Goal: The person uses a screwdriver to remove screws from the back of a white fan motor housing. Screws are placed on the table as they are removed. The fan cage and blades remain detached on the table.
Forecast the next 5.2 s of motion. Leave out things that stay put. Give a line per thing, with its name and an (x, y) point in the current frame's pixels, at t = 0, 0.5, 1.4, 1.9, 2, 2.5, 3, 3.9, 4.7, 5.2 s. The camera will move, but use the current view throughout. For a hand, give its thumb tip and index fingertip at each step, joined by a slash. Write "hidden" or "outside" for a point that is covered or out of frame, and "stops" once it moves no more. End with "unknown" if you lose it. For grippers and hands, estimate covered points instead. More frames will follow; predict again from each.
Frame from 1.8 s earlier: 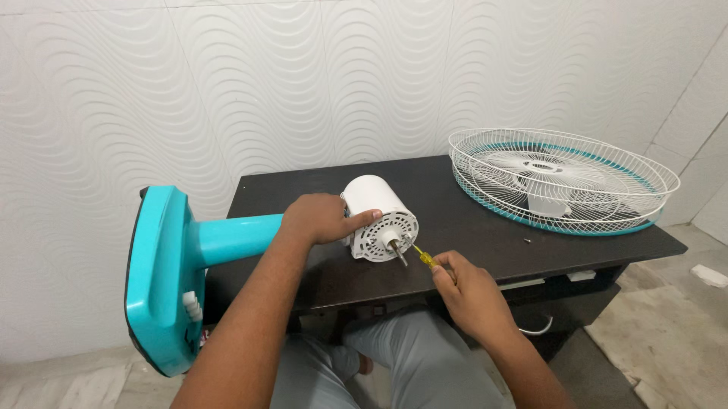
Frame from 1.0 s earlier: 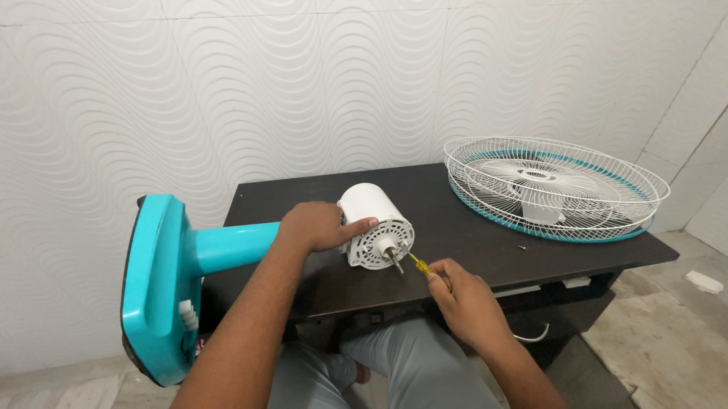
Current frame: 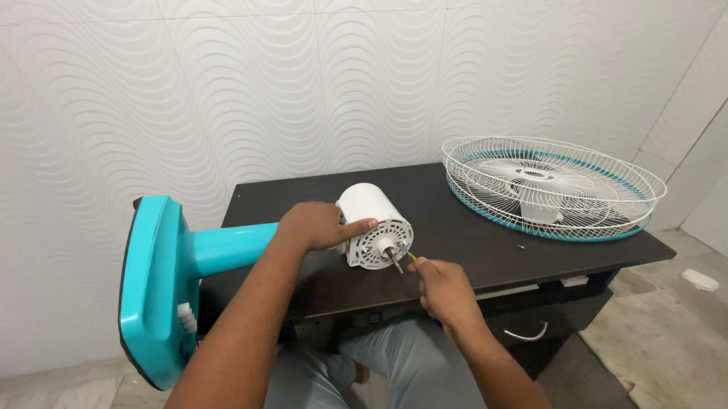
right hand: (422, 260)/(408, 271) (417, 262)/(424, 267) (414, 264)/(428, 259) (411, 263)/(418, 261) (418, 260)/(426, 264) (414, 261)/(424, 255) (414, 267)/(422, 256) (417, 262)/(431, 267) (417, 267)/(421, 258) (417, 264)/(421, 258)

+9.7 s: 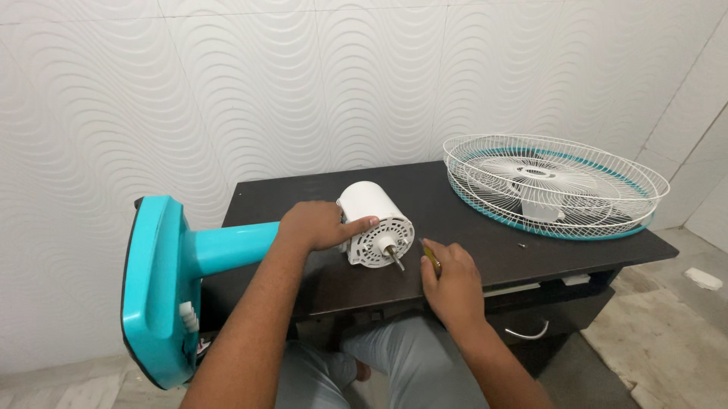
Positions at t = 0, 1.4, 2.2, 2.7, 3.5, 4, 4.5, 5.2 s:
small metal screw: (406, 243) (401, 241) (401, 241) (399, 241) (404, 244) (486, 247) (531, 246) (529, 243)
right hand: (423, 258)/(425, 240) (399, 246)/(407, 241) (400, 247)/(407, 240) (399, 247)/(402, 241) (403, 247)/(411, 245) (487, 250)/(490, 246) (533, 251)/(538, 244) (535, 248)/(540, 241)

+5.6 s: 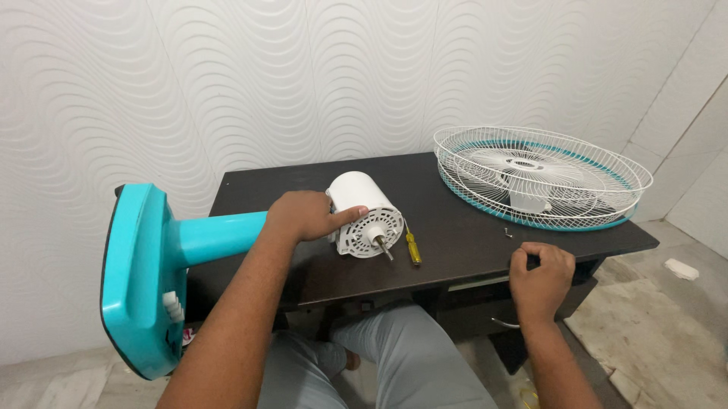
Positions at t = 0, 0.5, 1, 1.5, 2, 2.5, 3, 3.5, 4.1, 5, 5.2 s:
yellow-handled screwdriver: (412, 242) (412, 242) (412, 242) (412, 253) (400, 268) stops
right hand: (522, 251)/(524, 250) (516, 261)/(519, 265) (439, 249)/(439, 245) (417, 262)/(427, 258) (410, 280)/(405, 263) (408, 281)/(405, 264) (408, 276)/(404, 261) (400, 266)/(403, 270) (411, 256)/(407, 267) (390, 263)/(401, 266) (391, 268)/(399, 264)

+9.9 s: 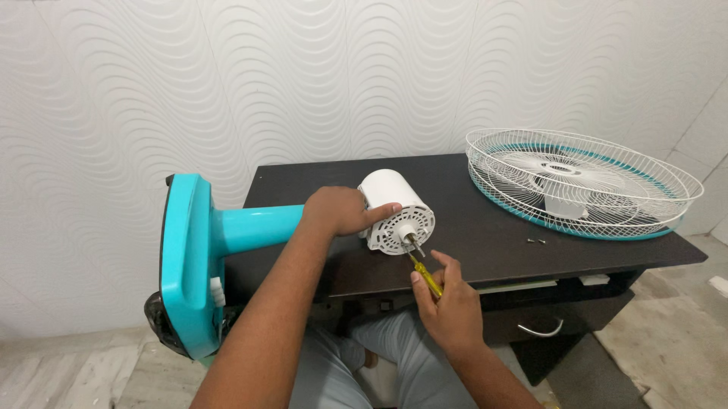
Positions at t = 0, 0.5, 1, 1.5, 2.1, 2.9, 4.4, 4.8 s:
yellow-handled screwdriver: (421, 269) (419, 271) (420, 270) (446, 254) (448, 236) stops
right hand: (418, 276)/(436, 260) (417, 278)/(428, 268) (418, 282)/(416, 275) (432, 271)/(436, 256) (407, 260)/(421, 247) (401, 244)/(413, 246) (402, 249)/(412, 246) (404, 250)/(415, 250)

